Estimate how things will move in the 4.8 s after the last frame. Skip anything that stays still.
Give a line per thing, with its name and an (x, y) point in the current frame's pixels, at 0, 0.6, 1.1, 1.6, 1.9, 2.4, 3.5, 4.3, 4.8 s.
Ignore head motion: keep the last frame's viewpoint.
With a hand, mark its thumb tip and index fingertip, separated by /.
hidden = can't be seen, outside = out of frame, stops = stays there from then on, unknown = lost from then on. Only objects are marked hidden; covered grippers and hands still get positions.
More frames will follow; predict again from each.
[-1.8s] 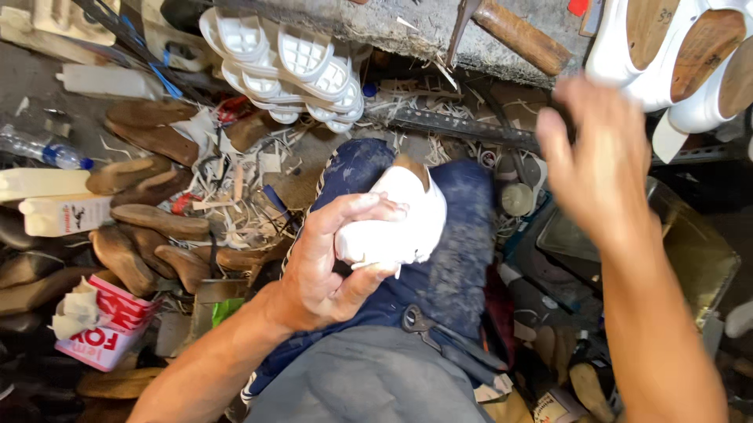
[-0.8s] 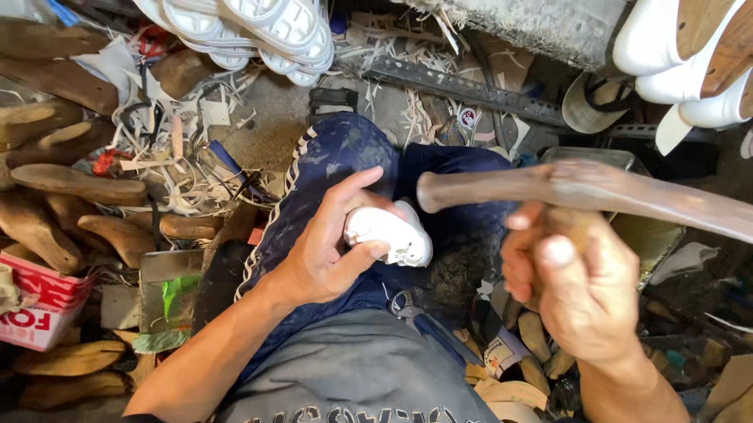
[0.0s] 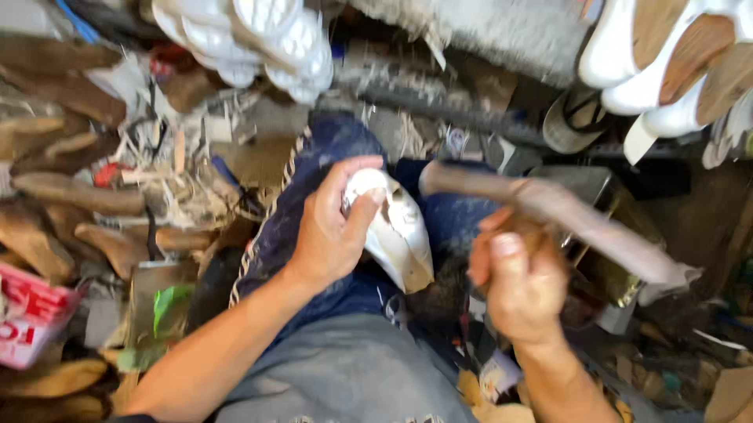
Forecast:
cobbler's hammer with wooden handle: (535, 214) (471, 229) (457, 323) (457, 323) (457, 323) (457, 323) (457, 323) (473, 319) (464, 217)
left hand: (375, 200)/(377, 167) (364, 236)/(370, 162) (378, 199)/(376, 171) (379, 196)/(368, 155) (383, 199)/(373, 159) (382, 199)/(371, 158) (385, 209)/(372, 150) (376, 203)/(361, 149) (377, 202)/(360, 146)
right hand: (515, 225)/(495, 233) (448, 248)/(429, 285) (557, 187)/(536, 207) outside (513, 14)/(515, 5) outside/(540, 2) (395, 189)/(391, 196) (457, 337)/(470, 337) (453, 239)/(450, 221)

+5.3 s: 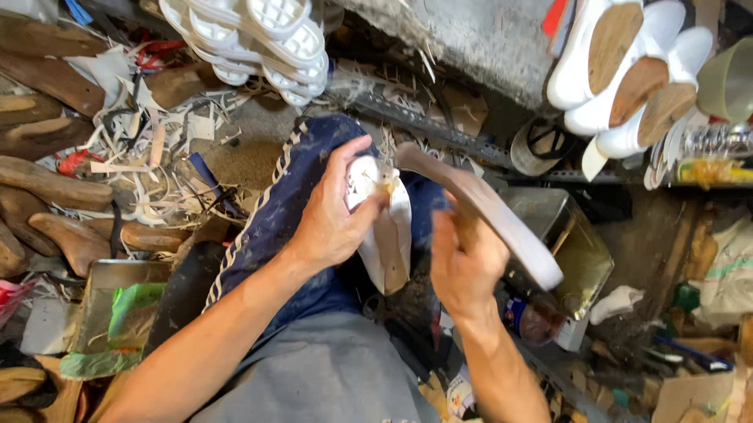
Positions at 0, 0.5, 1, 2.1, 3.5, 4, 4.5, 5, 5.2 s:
white shoe on wooden last: (384, 224) (385, 229) (386, 236) (364, 183) (371, 223) (390, 232) (376, 246) stops
cobbler's hammer with wooden handle: (471, 211) (440, 213) (522, 237) hidden (525, 255) (578, 290) (509, 295) (439, 257) (437, 254)
left hand: (387, 201)/(367, 139) (384, 202)/(367, 141) (396, 239)/(384, 185) (341, 202)/(350, 164) (379, 252)/(385, 223) (391, 277)/(386, 203) (403, 260)/(371, 213) (395, 252)/(377, 209) (398, 248)/(377, 217)
right hand: (442, 220)/(450, 205) (426, 227)/(426, 213) (493, 244)/(488, 234) (542, 43)/(554, 4) (511, 255)/(491, 249) (563, 299)/(579, 285) (488, 285)/(498, 247) (402, 234)/(414, 213) (403, 231)/(412, 212)

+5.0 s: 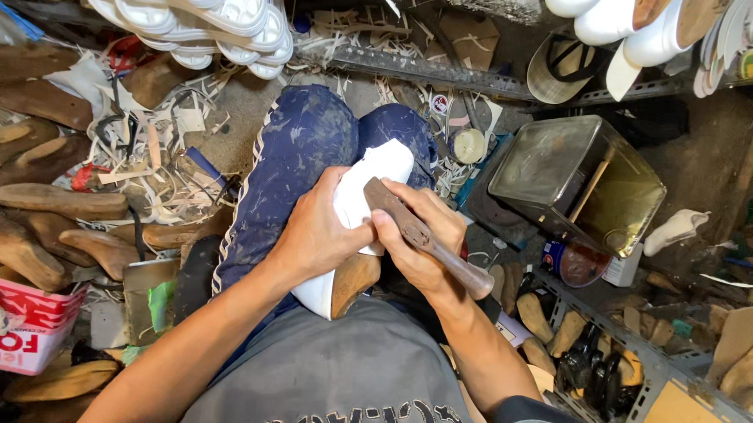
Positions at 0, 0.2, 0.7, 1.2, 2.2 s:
cobbler's hammer with wooden handle: (418, 233) (415, 229) (415, 231) (421, 237) (416, 215)
left hand: (380, 229)/(359, 182) (383, 224)/(362, 191) (386, 226)/(363, 197) (386, 229)/(363, 194) (389, 228)/(361, 201)
right hand: (374, 212)/(383, 187) (375, 208)/(382, 185) (379, 207)/(383, 185) (380, 212)/(387, 188) (369, 190)/(381, 175)

